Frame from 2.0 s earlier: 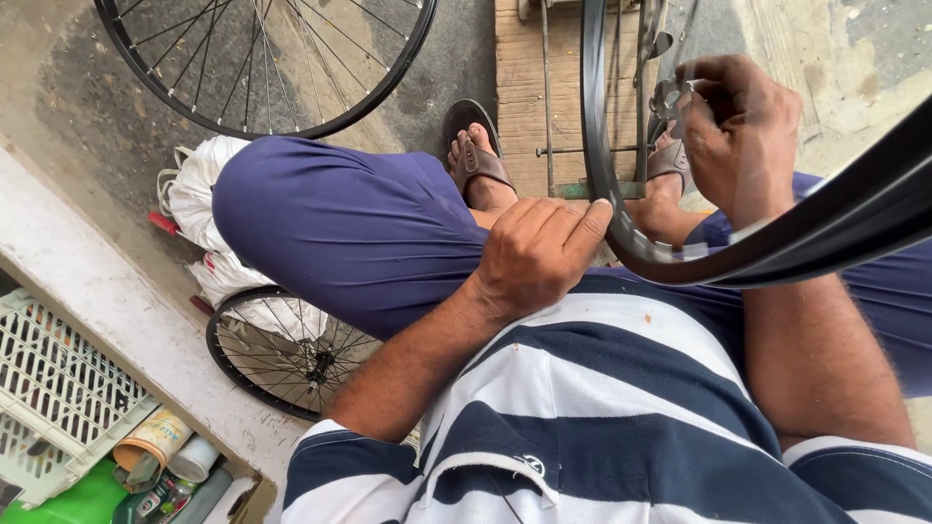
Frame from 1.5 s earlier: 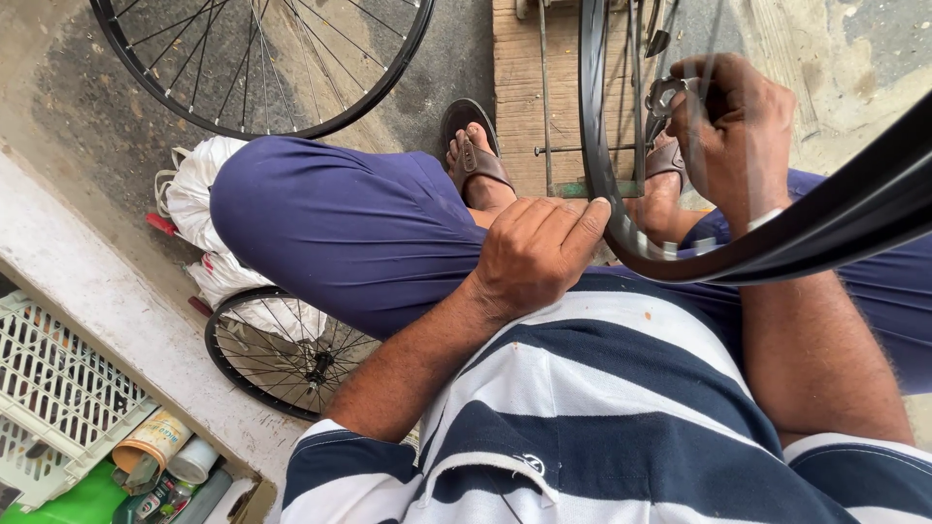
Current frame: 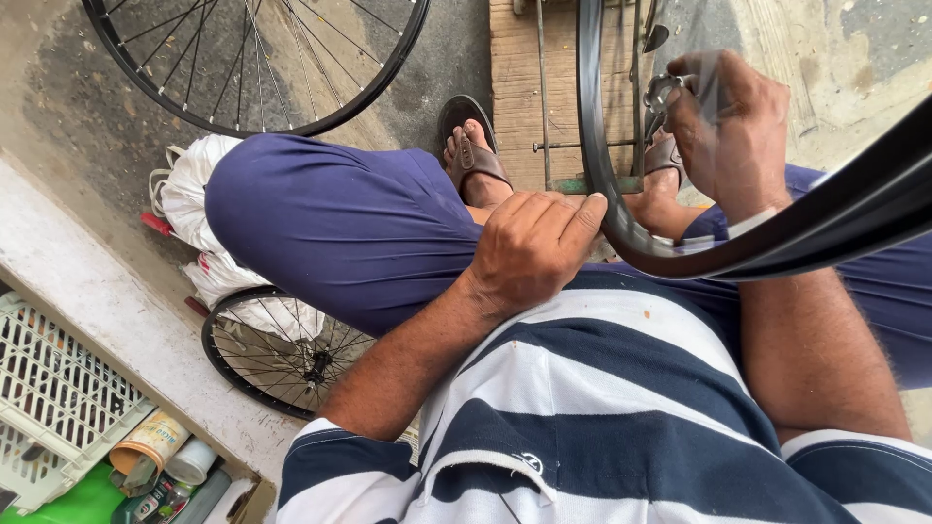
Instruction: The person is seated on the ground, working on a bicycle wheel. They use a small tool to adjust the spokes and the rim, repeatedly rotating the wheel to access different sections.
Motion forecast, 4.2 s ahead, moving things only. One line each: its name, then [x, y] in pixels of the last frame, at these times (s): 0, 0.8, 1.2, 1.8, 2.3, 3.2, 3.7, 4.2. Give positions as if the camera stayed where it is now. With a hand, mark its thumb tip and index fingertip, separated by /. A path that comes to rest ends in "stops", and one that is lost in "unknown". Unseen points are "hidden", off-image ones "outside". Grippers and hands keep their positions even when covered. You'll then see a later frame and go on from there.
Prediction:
black spoked bicycle wheel: [746, 102] [746, 101] [749, 96] [755, 44] [757, 39] [753, 39] [730, 40] [754, 27]
round metal spoke wrench: [664, 93] [660, 91] [652, 103] [626, 117] [626, 119] [644, 111] [637, 125] [629, 116]
left hand: [607, 224]/[598, 194] [602, 224]/[601, 195] [624, 255]/[605, 202] [647, 66]/outside [654, 71]/[634, 5] [644, 66]/[642, 33] [649, 71]/[654, 50] [668, 127]/[638, 95]
right hand: [683, 92]/[677, 78] [674, 88]/[676, 77] [664, 91]/[662, 78] [627, 107]/[632, 83] [628, 122]/[622, 104] [652, 110]/[647, 86] [653, 125]/[641, 105] [659, 124]/[662, 97]

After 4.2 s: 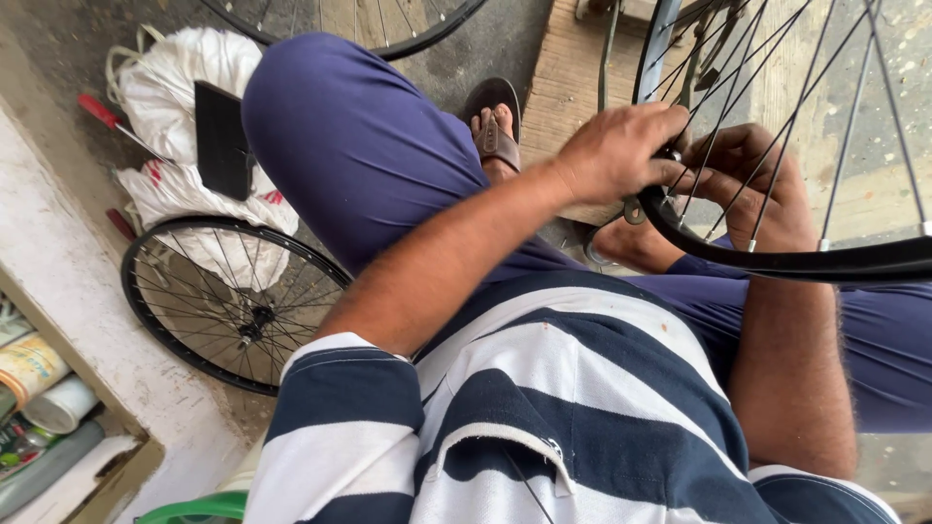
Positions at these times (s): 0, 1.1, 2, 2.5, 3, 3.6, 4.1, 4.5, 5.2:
black spoked bicycle wheel: [786, 116] [836, 138] [828, 151] [826, 158] [898, 140] [828, 155] [849, 149] [793, 132] [807, 128]
round metal spoke wrench: [671, 154] [741, 124] [694, 173] [688, 178] [706, 167] [705, 164] [705, 161] [679, 167] [688, 155]
left hand: [690, 178]/[671, 142] [637, 217]/[658, 190] [660, 229]/[667, 205] [663, 231]/[667, 206] [778, 307]/[765, 254] [666, 231]/[674, 206] [695, 270]/[694, 228] [712, 107]/[704, 66] [708, 165]/[691, 130]
right hand: [697, 169]/[705, 147] [754, 126]/[758, 113] [694, 182]/[692, 177] [693, 166]/[676, 180] [717, 149]/[704, 171] [711, 150]/[704, 167] [718, 157]/[711, 151] [685, 168]/[688, 144] [694, 184]/[711, 142]

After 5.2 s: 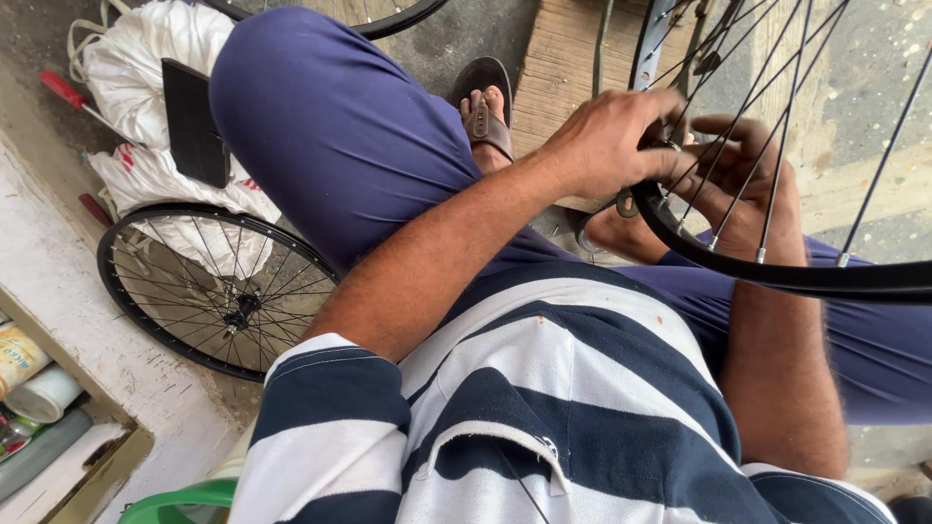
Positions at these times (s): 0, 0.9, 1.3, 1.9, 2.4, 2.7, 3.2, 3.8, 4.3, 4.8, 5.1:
round metal spoke wrench: [671, 150] [677, 160] [680, 165] [673, 158] [682, 158] [679, 148] [666, 152] [659, 152] [713, 139] [662, 150] [665, 149]
left hand: [691, 160]/[674, 123] [728, 130]/[714, 40] [731, 125]/[708, 36] [723, 122]/[701, 35] [724, 121]/[705, 40] [713, 107]/[697, 24] [711, 110]/[701, 40] [713, 112]/[703, 40] [705, 97]/[703, 60] [679, 125]/[685, 105] [673, 133]/[689, 98]
right hand: [677, 180]/[694, 136] [684, 131]/[694, 127] [682, 179]/[696, 155] [665, 142]/[671, 126] [696, 172]/[708, 154] [684, 145]/[690, 127] [674, 156]/[678, 137] [659, 155]/[668, 139] [709, 138]/[723, 116] [677, 158]/[679, 131] [674, 154]/[673, 132]

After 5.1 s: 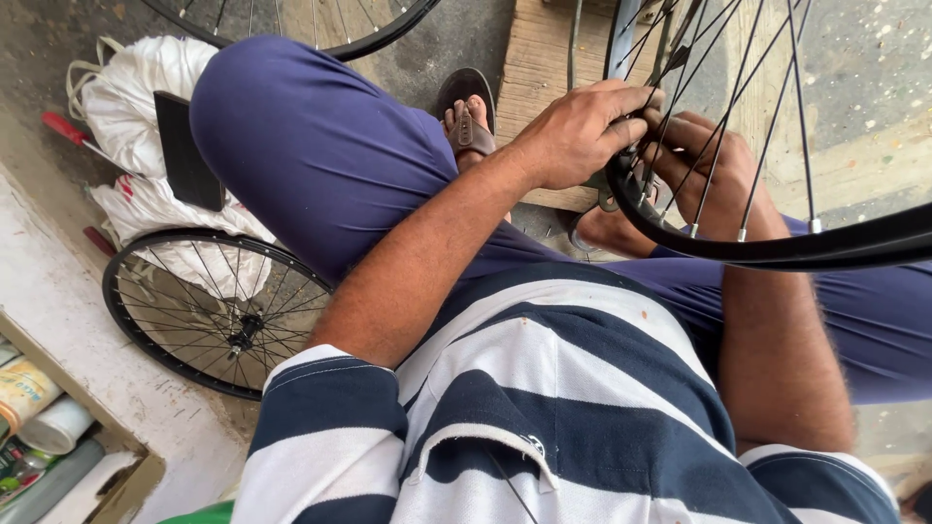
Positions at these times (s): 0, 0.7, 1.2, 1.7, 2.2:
black spoked bicycle wheel: [769, 108] [780, 113] [859, 105] [778, 131] [775, 134]
round metal spoke wrench: [636, 143] [626, 138] [683, 98] [690, 103] [686, 106]
left hand: [643, 127]/[657, 92] [634, 139]/[641, 82] [765, 286]/[752, 242] [618, 215]/[627, 192] [621, 215]/[625, 195]
right hand: [645, 147]/[642, 126] [636, 142]/[635, 128] [701, 98]/[701, 89] [706, 108]/[705, 94] [703, 102]/[700, 100]

